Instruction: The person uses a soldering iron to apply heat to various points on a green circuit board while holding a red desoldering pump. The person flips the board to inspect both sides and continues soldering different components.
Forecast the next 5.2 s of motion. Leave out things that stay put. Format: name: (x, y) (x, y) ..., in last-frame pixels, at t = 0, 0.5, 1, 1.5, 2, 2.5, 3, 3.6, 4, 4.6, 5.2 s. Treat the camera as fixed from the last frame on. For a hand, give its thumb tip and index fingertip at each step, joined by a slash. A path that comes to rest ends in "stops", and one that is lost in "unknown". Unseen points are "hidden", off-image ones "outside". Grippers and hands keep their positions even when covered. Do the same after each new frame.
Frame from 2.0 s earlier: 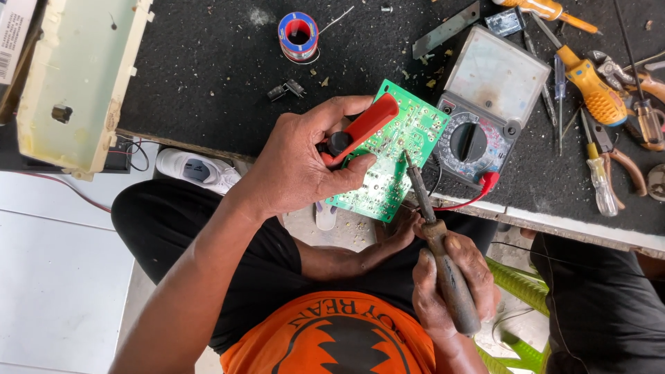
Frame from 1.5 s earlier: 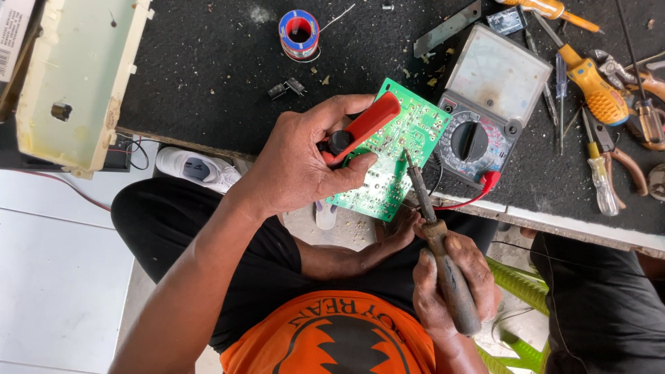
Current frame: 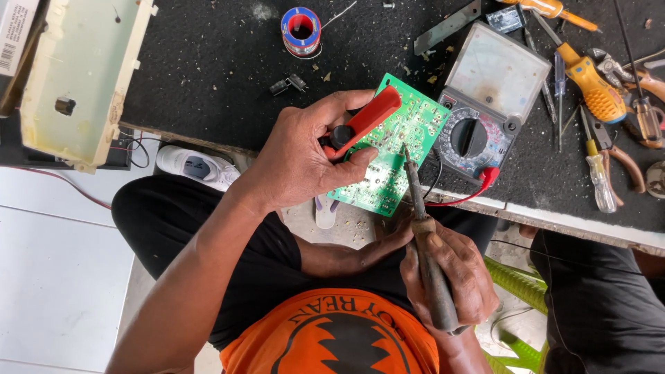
soldering iron with wooden handle: (427, 239) (432, 241) (429, 240) (424, 237) (447, 242) (434, 240) (436, 240) (428, 239) (426, 242) (430, 241) (454, 245)
right hand: (411, 257)/(433, 247) (420, 251)/(443, 244) (418, 252)/(440, 243) (409, 253)/(436, 238) (435, 257)/(460, 242) (427, 253)/(450, 243) (426, 255)/(449, 243) (417, 252)/(437, 243) (413, 256)/(432, 245) (416, 254)/(438, 247) (434, 253)/(456, 242)

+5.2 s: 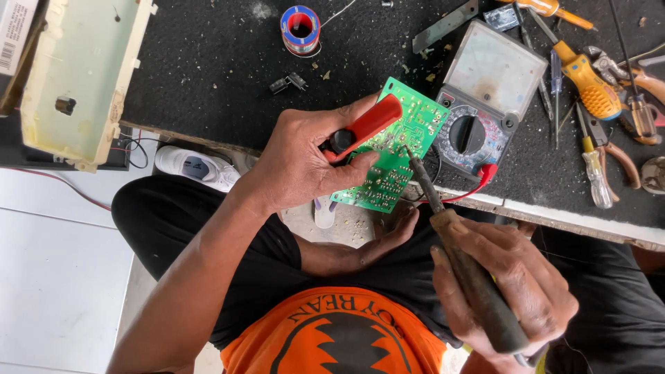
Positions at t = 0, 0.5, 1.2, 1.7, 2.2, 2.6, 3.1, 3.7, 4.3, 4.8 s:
green circuit board: (390, 146) (387, 145) (381, 138) (384, 137) (385, 137) (383, 137) (384, 137) (382, 136) (410, 166) (418, 242)
soldering iron with wooden handle: (453, 239) (486, 273) (464, 263) (439, 231) (436, 227) (436, 227) (437, 226) (504, 241) (511, 255) (537, 248)
red desoldering pump: (352, 135) (341, 129) (331, 126) (337, 127) (338, 127) (336, 127) (337, 127) (320, 131) (345, 222) (331, 259)
left hand: (373, 156)/(378, 96) (369, 149)/(377, 94) (360, 142)/(362, 93) (366, 148)/(366, 94) (367, 148)/(366, 95) (366, 149)/(366, 94) (368, 149)/(367, 94) (357, 141)/(356, 88) (374, 190)/(373, 191) (405, 299)/(427, 289)
right hand: (433, 247)/(455, 236) (466, 288)/(497, 270) (449, 275)/(482, 267) (426, 248)/(444, 230) (422, 246)/(440, 227) (423, 245)/(439, 225) (427, 241)/(443, 224) (486, 257)/(517, 245) (492, 265)/(525, 248) (507, 277)/(559, 253)

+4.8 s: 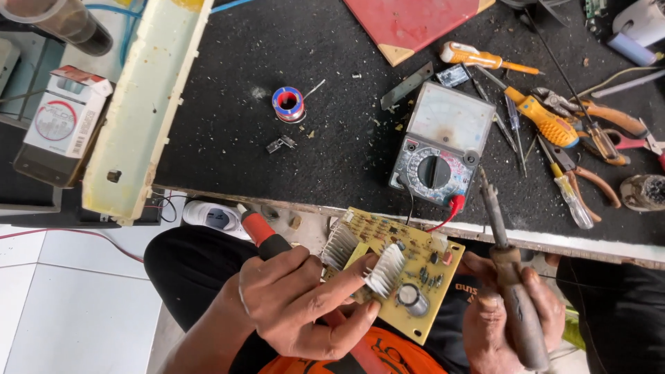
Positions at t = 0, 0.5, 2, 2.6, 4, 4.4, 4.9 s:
green circuit board: (390, 268) (392, 272) (378, 249) (378, 252) stops
soldering iron with wooden handle: (509, 270) (489, 251) (483, 246) (486, 249) (486, 248) (484, 248) (489, 255)
red desoldering pump: (301, 280) (310, 281) (293, 273) (290, 280) (286, 282) (285, 282) (290, 279)
left hand: (365, 314)/(377, 302) (364, 327)/(379, 307) (356, 300)/(365, 288) (339, 294)/(363, 292) (326, 295)/(357, 288) (328, 290)/(353, 287) (358, 306)/(364, 296)
right hand: (485, 300)/(531, 273) (468, 300)/(512, 251) (452, 282)/(500, 246) (455, 282)/(505, 248) (455, 282)/(505, 245) (454, 280)/(502, 244) (458, 293)/(508, 253)

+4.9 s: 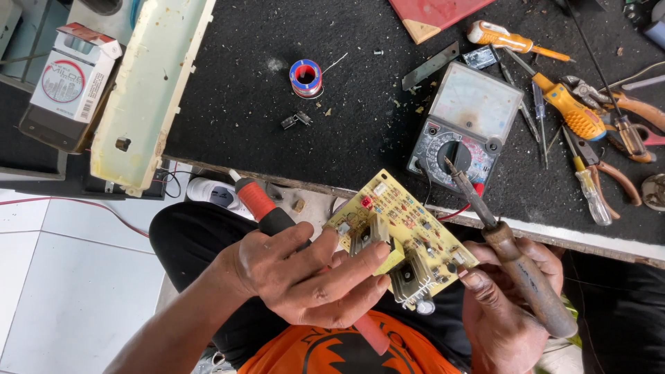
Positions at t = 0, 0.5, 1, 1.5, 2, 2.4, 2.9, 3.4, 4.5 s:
green circuit board: (398, 237) (404, 261) (365, 147) (362, 141) (361, 140) (335, 122) (318, 120) (332, 124) (378, 128)
soldering iron with wooden handle: (505, 245) (513, 266) (471, 275) (452, 274) (465, 283) (483, 280) (479, 276) (478, 283) (438, 267)
red desoldering pump: (306, 258) (324, 270) (314, 160) (315, 160) (309, 169) (305, 192) (304, 199) (289, 174) (335, 140)
left hand: (374, 288)/(383, 279) (359, 265)/(347, 260) (349, 165)/(337, 171) (347, 155)/(330, 175) (342, 151)/(326, 171) (316, 135)/(319, 153) (298, 134)/(336, 136) (310, 135)/(309, 150) (361, 140)/(352, 145)
right hand: (470, 282)/(525, 244) (491, 300)/(533, 269) (468, 304)/(484, 272) (453, 303)/(463, 264) (466, 312)/(482, 275) (491, 315)/(504, 276) (485, 315)/(500, 271) (485, 315)/(500, 277) (433, 283)/(452, 262)

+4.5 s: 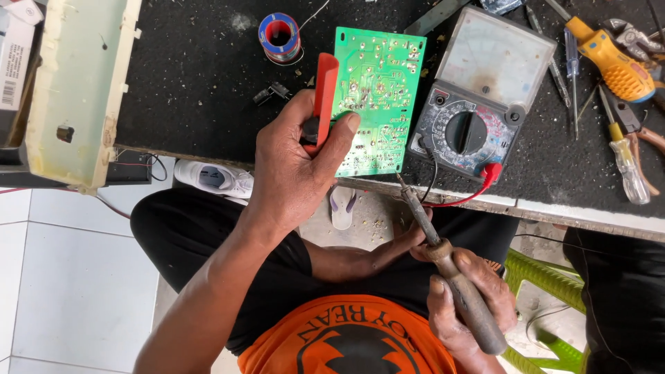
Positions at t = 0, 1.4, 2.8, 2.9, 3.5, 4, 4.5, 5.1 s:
green circuit board: (372, 103) (383, 107) (382, 107) (382, 108) (385, 107) stops
soldering iron with wooden handle: (446, 263) (439, 252) (431, 250) (431, 250) (436, 247) (437, 248) (435, 249) (507, 254)
red desoldering pump: (319, 119) (333, 118) stops
left hand: (352, 119)/(341, 125) (364, 122)/(341, 129) (365, 125)/(343, 123) (365, 126)/(342, 123) (367, 125)/(347, 119) (365, 123)/(348, 117) stops
right hand: (440, 281)/(462, 257) (433, 269)/(451, 248) (424, 266)/(442, 248) (424, 265)/(442, 247) (431, 265)/(448, 246) (431, 267)/(448, 247) (429, 265)/(446, 250) (477, 274)/(510, 255)

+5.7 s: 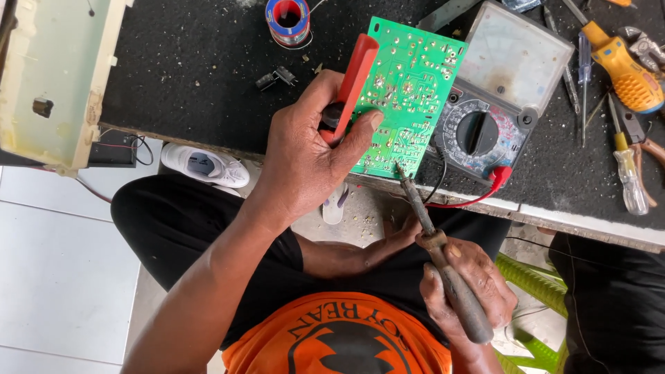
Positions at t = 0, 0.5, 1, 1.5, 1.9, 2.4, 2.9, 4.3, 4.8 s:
green circuit board: (401, 99) (402, 100) (402, 99) (401, 99) (401, 100) (400, 99) (399, 98) (396, 98) (388, 104)
soldering iron with wooden handle: (436, 250) (440, 250) (438, 247) (442, 251) (441, 253) (438, 251) (441, 251) (540, 275) outside
red desoldering pump: (342, 103) (343, 103) (343, 102) (343, 102) (342, 102) (343, 102) (342, 102) (337, 108) (335, 125)
left hand: (378, 116)/(365, 103) (378, 116)/(362, 106) (379, 116)/(362, 107) (378, 116)/(361, 107) (376, 115)/(362, 106) (376, 114)/(365, 103) (377, 116)/(363, 104) (374, 114)/(351, 116) (371, 118)/(347, 118)
right hand: (431, 270)/(451, 254) (432, 268)/(451, 251) (433, 267)/(452, 246) (434, 270)/(453, 248) (432, 272)/(449, 250) (432, 269)/(451, 255) (433, 268)/(451, 251) (530, 301)/(564, 263) outside

